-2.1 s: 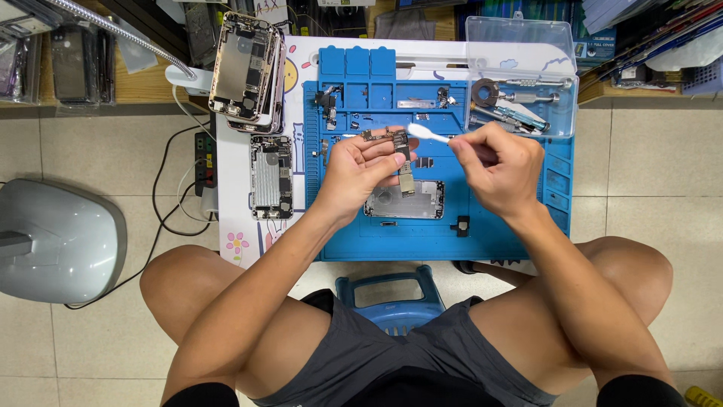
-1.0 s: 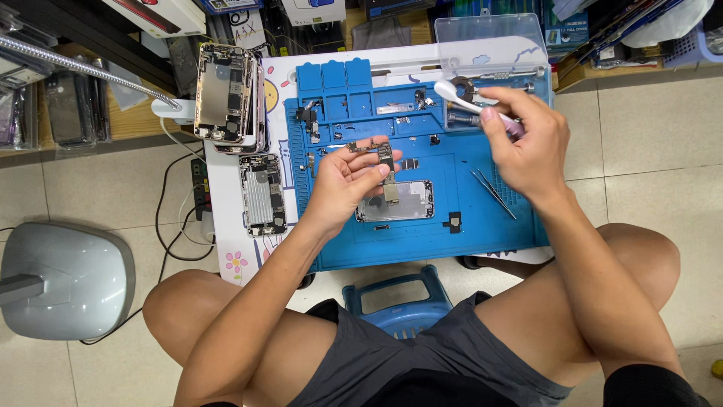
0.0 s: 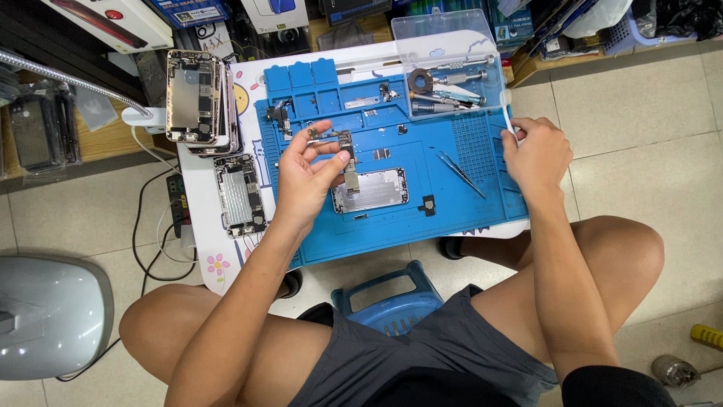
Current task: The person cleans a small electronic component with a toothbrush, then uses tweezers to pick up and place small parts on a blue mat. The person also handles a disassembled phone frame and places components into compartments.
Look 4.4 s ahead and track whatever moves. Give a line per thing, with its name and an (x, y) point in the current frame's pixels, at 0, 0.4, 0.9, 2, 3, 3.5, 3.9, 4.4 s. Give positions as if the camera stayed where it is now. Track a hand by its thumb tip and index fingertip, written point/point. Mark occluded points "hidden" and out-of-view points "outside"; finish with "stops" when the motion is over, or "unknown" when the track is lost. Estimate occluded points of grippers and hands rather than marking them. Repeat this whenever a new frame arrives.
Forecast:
white and pink toothbrush: (514, 138) (513, 139) (475, 136) stops
phone logic board: (348, 156) (355, 162) (372, 169) (432, 154) (421, 167) stops
left hand: (345, 156)/(330, 126) (353, 166)/(326, 130) (371, 169)/(355, 151) (377, 185)/(374, 156) (376, 198)/(377, 173) (370, 194)/(369, 169) (358, 184)/(354, 158) (346, 208)/(339, 205)
right hand: (508, 135)/(512, 125) (499, 121)/(501, 116) (385, 191)/(387, 176) (436, 150)/(431, 131) (420, 156)/(416, 146) (420, 158)/(416, 152) (419, 159)/(415, 153) (395, 169)/(393, 167)

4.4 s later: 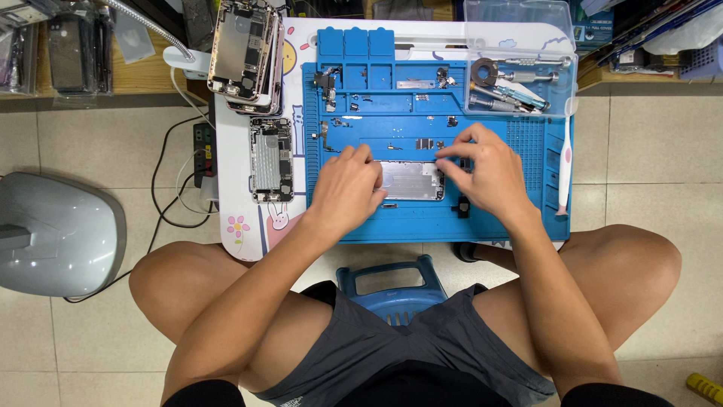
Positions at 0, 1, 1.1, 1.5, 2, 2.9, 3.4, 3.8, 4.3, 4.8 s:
empty silver phone frame: (406, 181) (406, 177) (406, 177) (406, 177) (406, 177) (406, 177) (406, 177) (406, 177) (406, 177) (432, 174)
curved metal tweezers: (516, 188) (516, 188) (516, 188) (516, 188) (516, 188) (510, 151) (489, 137) (464, 171) (499, 158) (518, 151)
left hand: (380, 193)/(373, 188) (354, 99)/(354, 100) (353, 101)/(353, 102) (352, 100)/(352, 99) (355, 97)/(350, 103) (353, 100)/(350, 103) (400, 140)/(404, 145) (421, 166)/(425, 172) (420, 183)/(422, 164) (419, 187)/(428, 164)
right hand: (441, 162)/(439, 160) (425, 167)/(423, 166) (425, 167)/(423, 167) (426, 166)/(426, 165) (509, 152)/(502, 155) (508, 160)/(511, 161) (485, 139)/(478, 132) (434, 165)/(426, 163) (466, 152)/(463, 153) (472, 141)/(475, 138)

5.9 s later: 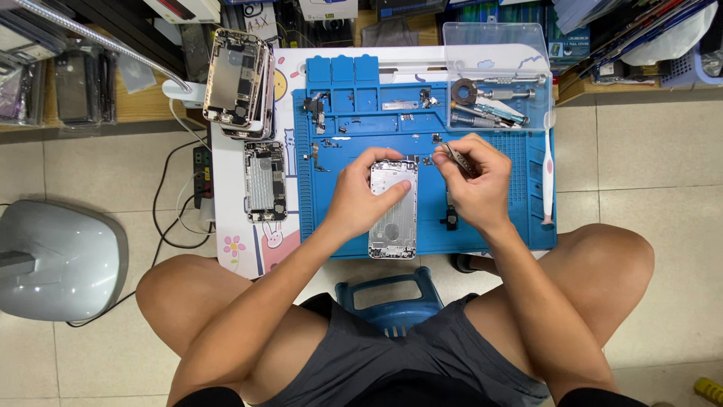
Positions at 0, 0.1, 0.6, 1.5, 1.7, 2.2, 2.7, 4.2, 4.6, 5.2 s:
empty silver phone frame: (393, 209) (396, 211) (389, 211) (390, 205) (390, 205) (387, 203) (380, 204) (376, 205) (375, 206) (384, 204)
curved metal tweezers: (461, 161) (452, 163) (435, 170) (431, 170) (430, 170) (447, 153) (438, 168) (433, 172) (434, 171) (438, 169)
left hand: (406, 188)/(400, 156) (408, 192)/(403, 162) (404, 187)/(406, 162) (398, 173)/(410, 160) (400, 176)/(411, 162) (389, 165)/(400, 155) (391, 168)/(401, 157) (396, 163)/(402, 156) stops
right hand: (432, 150)/(434, 151) (426, 157)/(428, 158) (418, 167)/(413, 165) (412, 167)/(411, 162) (410, 171)/(412, 164) (435, 149)/(426, 145) (424, 165)/(423, 161) stops

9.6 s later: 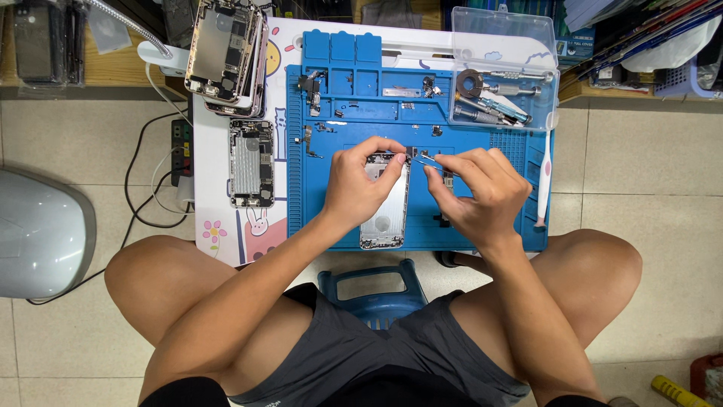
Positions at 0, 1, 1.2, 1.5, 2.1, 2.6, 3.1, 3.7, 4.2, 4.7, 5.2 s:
empty silver phone frame: (385, 201) (387, 206) (386, 208) (386, 207) (386, 204) (382, 211) (400, 167) (399, 189) (400, 187) (391, 187) (391, 187)
curved metal tweezers: (444, 168) (440, 168) (439, 168) (442, 168) (453, 152) (435, 174) (447, 169) (496, 147) (482, 149) (468, 147) (460, 146)
left hand: (400, 157)/(405, 153) (402, 160)/(408, 154) (399, 159)/(404, 153) (399, 159)/(405, 153) (402, 171)/(400, 144) (407, 184)/(403, 148) (408, 197)/(400, 134) (391, 211)/(412, 188) (396, 209)/(411, 186) (397, 214)/(412, 188) (314, 106)/(292, 69)
right hand: (430, 160)/(434, 158) (427, 162)/(426, 164) (426, 160)/(426, 165) (425, 159)/(427, 163) (449, 150)/(437, 156) (413, 179)/(418, 199) (426, 169)/(429, 196) (509, 134)/(475, 144) (494, 133)/(462, 144) (480, 128)/(447, 142) (457, 144)/(454, 137)

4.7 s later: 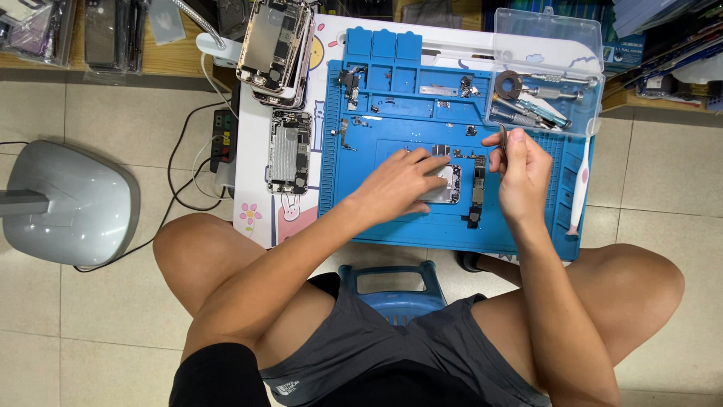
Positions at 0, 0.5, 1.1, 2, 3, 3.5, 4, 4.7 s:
curved metal tweezers: (504, 147) (495, 145) (473, 155) (407, 110) (479, 146) (477, 151) (469, 147) (466, 147)
black flex cable component: (349, 83) (349, 83) (353, 83) (350, 70) (416, 142) (431, 143) (424, 138) (423, 143)
left hand: (425, 210)/(443, 186) (352, 100)/(335, 64) (348, 87)/(349, 83) (366, 78)/(340, 49) (429, 142)/(441, 127) (442, 145)/(448, 133) (432, 134)/(436, 127) (432, 139)/(436, 132)
right hand: (517, 128)/(482, 141) (493, 143)/(489, 137) (460, 151)/(459, 147) (396, 108)/(394, 103) (466, 144)/(464, 137) (460, 148)/(457, 143) (457, 146)/(454, 139) (452, 142)/(449, 135)

